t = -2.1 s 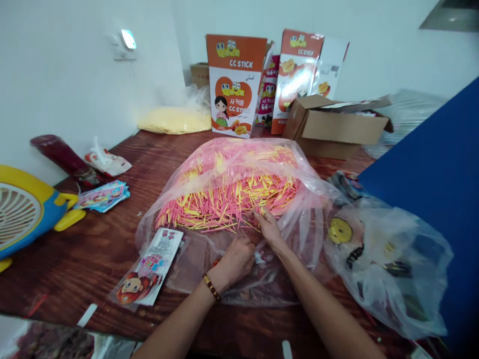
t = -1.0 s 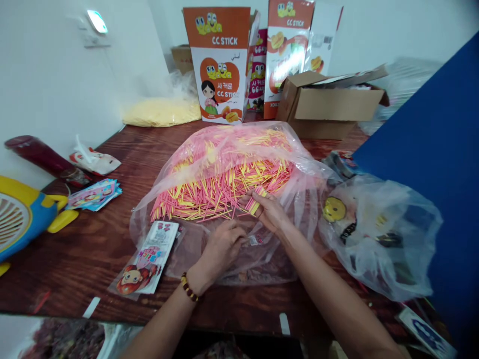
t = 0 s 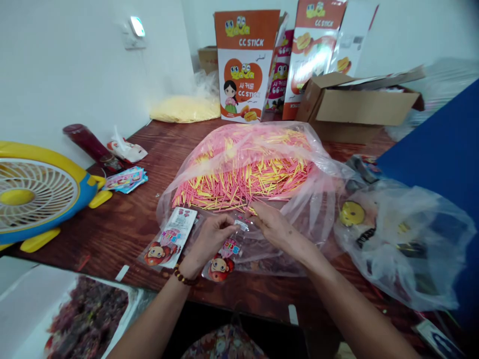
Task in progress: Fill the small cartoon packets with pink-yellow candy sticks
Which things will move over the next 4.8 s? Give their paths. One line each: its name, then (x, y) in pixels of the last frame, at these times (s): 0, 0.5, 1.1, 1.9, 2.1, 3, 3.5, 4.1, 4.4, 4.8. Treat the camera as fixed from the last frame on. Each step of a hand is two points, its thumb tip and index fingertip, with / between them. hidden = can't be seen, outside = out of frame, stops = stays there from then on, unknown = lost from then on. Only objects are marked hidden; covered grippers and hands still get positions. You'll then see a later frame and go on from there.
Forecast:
clear cartoon packet: (227, 253) (228, 254) (234, 246) (238, 239) (241, 227) (237, 231) (236, 234) (232, 237) (233, 237) (229, 239)
bunch of pink-yellow candy sticks: (252, 210) (253, 213) (266, 200) (245, 225) (247, 218) (240, 216) (239, 218) (238, 224) stops
left hand: (241, 227)/(234, 233) (245, 228)/(238, 234) (244, 227)/(243, 237) (247, 217)/(248, 218) (243, 213)/(246, 212) (246, 222)/(247, 218) (245, 225)/(245, 219) (241, 230)/(240, 231) (242, 230)/(241, 230) (240, 235)/(238, 230)
right hand: (252, 218)/(249, 222) (248, 218)/(250, 224) (269, 187)/(261, 193) (248, 216)/(240, 199) (254, 213)/(252, 212) (252, 203)/(251, 206) (243, 210)/(247, 214) (240, 206)/(247, 214) (240, 207)/(247, 214) (242, 212)/(246, 214)

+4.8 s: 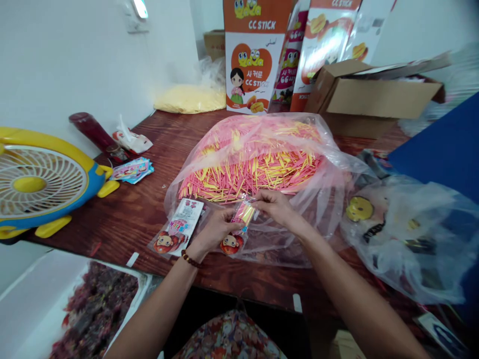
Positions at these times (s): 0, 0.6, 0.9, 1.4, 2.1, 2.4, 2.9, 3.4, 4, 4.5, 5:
clear cartoon packet: (177, 227) (177, 227) (177, 227) (177, 227) (187, 216) (184, 218) (184, 224) stops
left hand: (250, 226)/(247, 222) (232, 229)/(237, 224) (238, 242)/(245, 236) (204, 220)/(205, 215) (187, 215)/(178, 207) (184, 212)/(177, 206) (180, 210)/(179, 212) unknown
right hand: (251, 204)/(255, 206) (253, 212)/(252, 216) (255, 207)/(252, 210) (281, 181)/(278, 182) (271, 182)/(268, 181) (270, 183)/(267, 184) (276, 179)/(275, 182) (269, 172)/(274, 173) (266, 174)/(266, 173) (270, 174)/(269, 175) (267, 177)/(266, 180)

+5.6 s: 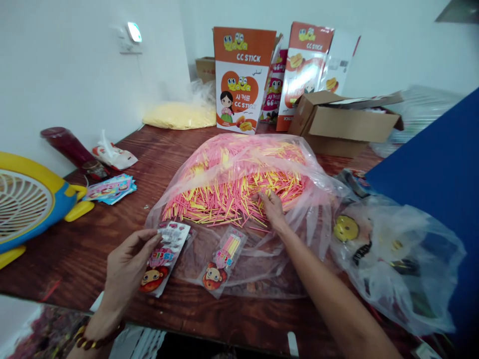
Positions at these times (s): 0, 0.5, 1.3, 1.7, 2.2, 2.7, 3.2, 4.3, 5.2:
clear cartoon packet: (161, 259) (182, 263) (194, 272) (191, 274) (206, 273) (200, 273) (205, 268) (215, 260) (213, 235)
bunch of pink-yellow candy sticks: (265, 192) (259, 208) (249, 215) (266, 206) (261, 210) (227, 224) (249, 213) (223, 248) (221, 224)
left hand: (161, 238)/(158, 234) (186, 237)/(181, 233) (201, 245)/(196, 245) (199, 246)/(194, 246) (219, 241)/(215, 243) (217, 241)/(212, 250) (215, 241)/(214, 253) (221, 231)/(223, 237) (214, 219)/(218, 220)
right hand: (260, 193)/(258, 198) (257, 207)/(256, 210) (252, 223)/(246, 225) (258, 208)/(257, 210) (254, 212)/(253, 214) (227, 234)/(224, 236) (242, 208)/(239, 208) (225, 231)/(217, 213) (230, 215)/(237, 219)

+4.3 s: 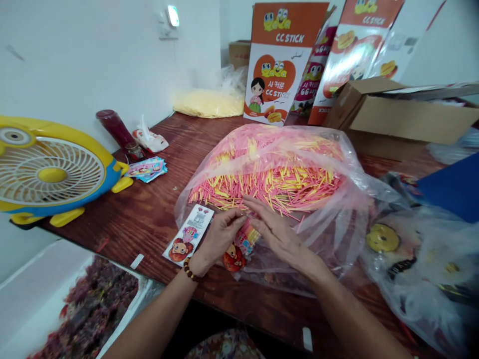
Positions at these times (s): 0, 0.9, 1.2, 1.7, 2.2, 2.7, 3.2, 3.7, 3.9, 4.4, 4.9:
clear cartoon packet: (241, 244) (243, 220) (243, 234) (246, 242) (245, 262) (240, 266) (242, 252) stops
bunch of pink-yellow candy sticks: (250, 234) (250, 212) (251, 216) (253, 224) (254, 240) (252, 243) (249, 241) (251, 236) stops
clear cartoon packet: (189, 235) (189, 235) (189, 235) (189, 235) (189, 235) (189, 235) (189, 235) (189, 235) (189, 235) (197, 225) (194, 233)
left hand: (248, 218)/(249, 224) (244, 206)/(247, 207) (256, 223)/(253, 218) (258, 238)/(254, 234) (261, 257)/(261, 243) (258, 258)/(253, 254) (229, 254)/(232, 240) (231, 245)/(229, 229) (207, 230)/(206, 220) (200, 221)/(192, 210) (195, 217)/(189, 212)
right hand: (254, 218)/(246, 200) (262, 203)/(267, 209) (265, 204)/(271, 209) (255, 227)/(259, 230) (269, 226)/(268, 224) (267, 226)/(273, 230) (261, 235)/(262, 243) (289, 207)/(287, 206) (279, 205)/(280, 195) (280, 199)/(276, 197) (283, 194)/(279, 194)

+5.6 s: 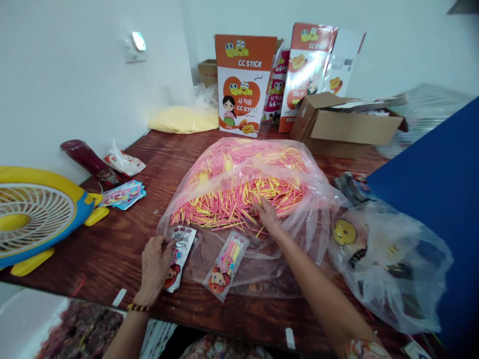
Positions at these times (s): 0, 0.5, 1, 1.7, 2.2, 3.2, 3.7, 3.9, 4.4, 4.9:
clear cartoon packet: (177, 256) (173, 259) (167, 261) (170, 259) (172, 259) (179, 258) (198, 274) (207, 280) (211, 286) (210, 285)
bunch of pink-yellow candy sticks: (257, 201) (260, 207) (258, 212) (257, 214) (261, 215) (237, 226) (230, 228) (234, 233) (266, 223) (269, 220)
left hand: (173, 241)/(171, 245) (168, 243)/(168, 240) (166, 244)/(163, 240) (169, 240)/(170, 234) (181, 238)/(176, 237) (178, 235)/(182, 232) (218, 244)/(213, 248) (226, 249)/(219, 258) (226, 254)/(225, 264) (223, 255)/(223, 264)
right hand: (254, 203)/(255, 205) (257, 210)/(254, 209) (254, 213)/(251, 212) (253, 214)/(252, 216) (255, 213)/(254, 211) (236, 231)/(236, 236) (226, 233)/(226, 237) (230, 241)/(230, 244) (266, 224)/(263, 224) (262, 218)/(262, 219)

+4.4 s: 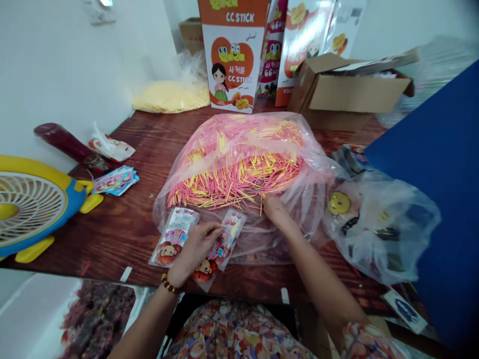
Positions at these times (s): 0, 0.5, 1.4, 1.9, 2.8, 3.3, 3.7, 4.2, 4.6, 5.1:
clear cartoon packet: (211, 258) (210, 258) (216, 257) (218, 250) (215, 231) (209, 228) (209, 222) (217, 229) (219, 231) (223, 243)
bunch of pink-yellow candy sticks: (263, 200) (266, 196) (255, 196) (234, 211) (221, 216) (213, 213) (212, 210) (221, 210) (222, 214) (227, 229)
left hand: (223, 229)/(223, 239) (221, 231)/(222, 239) (227, 228)/(228, 233) (225, 226)/(226, 229) (221, 214)/(223, 212) (204, 208)/(212, 205) (207, 206)/(215, 205) (222, 218)/(224, 211) (226, 222)/(226, 220) (218, 235)/(218, 225)
right hand: (264, 201)/(260, 201) (259, 195)/(259, 196) (255, 191)/(254, 187) (231, 210)/(225, 206) (226, 203)/(225, 204) (243, 167)/(246, 173) (223, 210)/(223, 211) (231, 203)/(235, 211) (229, 214)/(233, 217) (234, 225)/(240, 232)

